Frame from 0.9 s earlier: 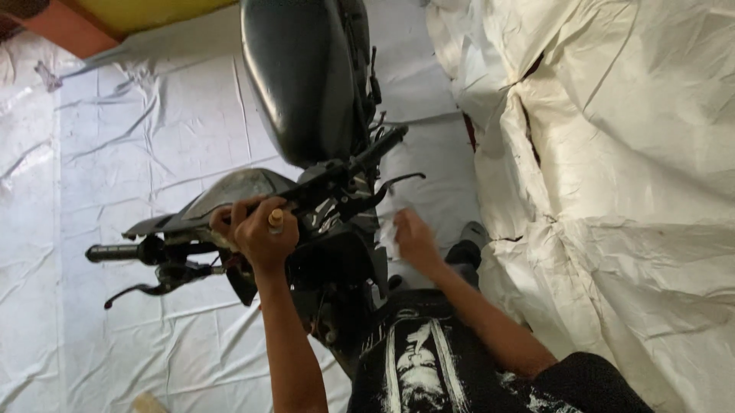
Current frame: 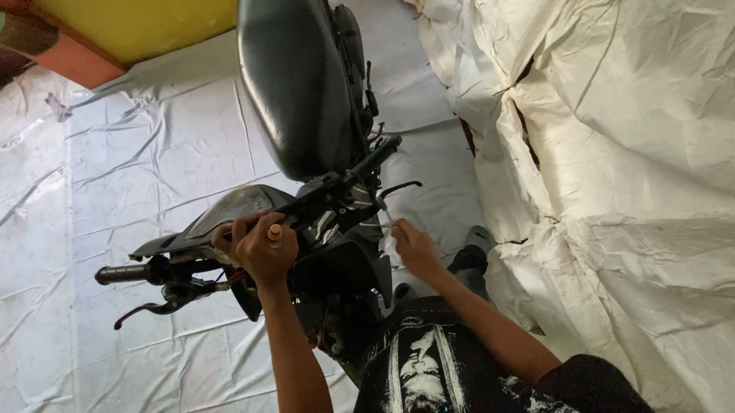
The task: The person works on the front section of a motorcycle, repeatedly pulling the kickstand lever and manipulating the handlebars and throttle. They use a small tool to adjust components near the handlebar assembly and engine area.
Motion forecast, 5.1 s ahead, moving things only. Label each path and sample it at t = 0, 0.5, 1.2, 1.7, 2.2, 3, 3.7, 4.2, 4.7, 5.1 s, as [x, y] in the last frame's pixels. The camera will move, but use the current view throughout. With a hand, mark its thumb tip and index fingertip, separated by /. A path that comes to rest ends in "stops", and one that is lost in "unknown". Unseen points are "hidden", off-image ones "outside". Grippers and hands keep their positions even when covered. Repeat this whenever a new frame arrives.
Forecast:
small toothbrush-like brush: [388, 217] [382, 219] [391, 203] [369, 214] [402, 192] [377, 203] [392, 196] [405, 187] [380, 201] [387, 196]
small clear bottle with orange cap: [274, 235] [273, 232] [273, 221] [273, 219] [277, 213] stops
left hand: [279, 224]/[283, 217] [276, 222]/[278, 217] [280, 213]/[280, 205] [281, 210]/[281, 203] [281, 204]/[283, 198] [285, 201]/[287, 192] [287, 198]/[290, 198] [272, 204]/[280, 202] [272, 204]/[282, 201] [277, 207]/[282, 204]
right hand: [393, 229]/[392, 234] [386, 228]/[384, 238] [395, 221]/[392, 221] [378, 229]/[374, 222] [403, 204]/[398, 215] [376, 214]/[375, 226] [396, 209]/[390, 214] [408, 200]/[398, 208] [388, 210]/[380, 219] [394, 210]/[389, 223]

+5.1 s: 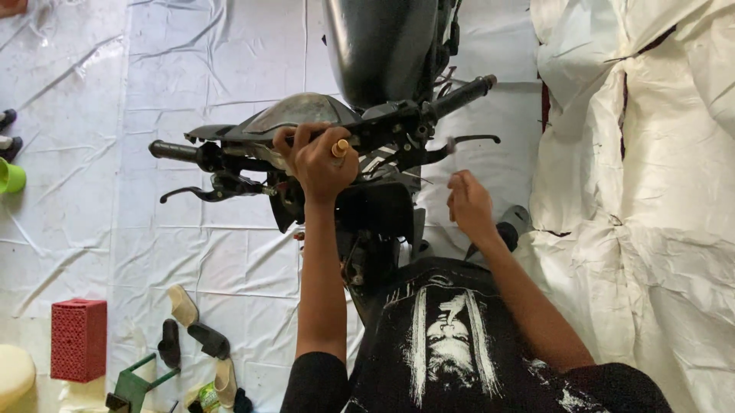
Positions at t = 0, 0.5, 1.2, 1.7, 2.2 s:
small toothbrush-like brush: [452, 161] [429, 166] [450, 165] [423, 176] [437, 173]
right hand: [456, 177]/[447, 190] [430, 184]/[424, 195] [446, 180]/[441, 192] [423, 198]/[418, 207] [438, 198]/[440, 193]

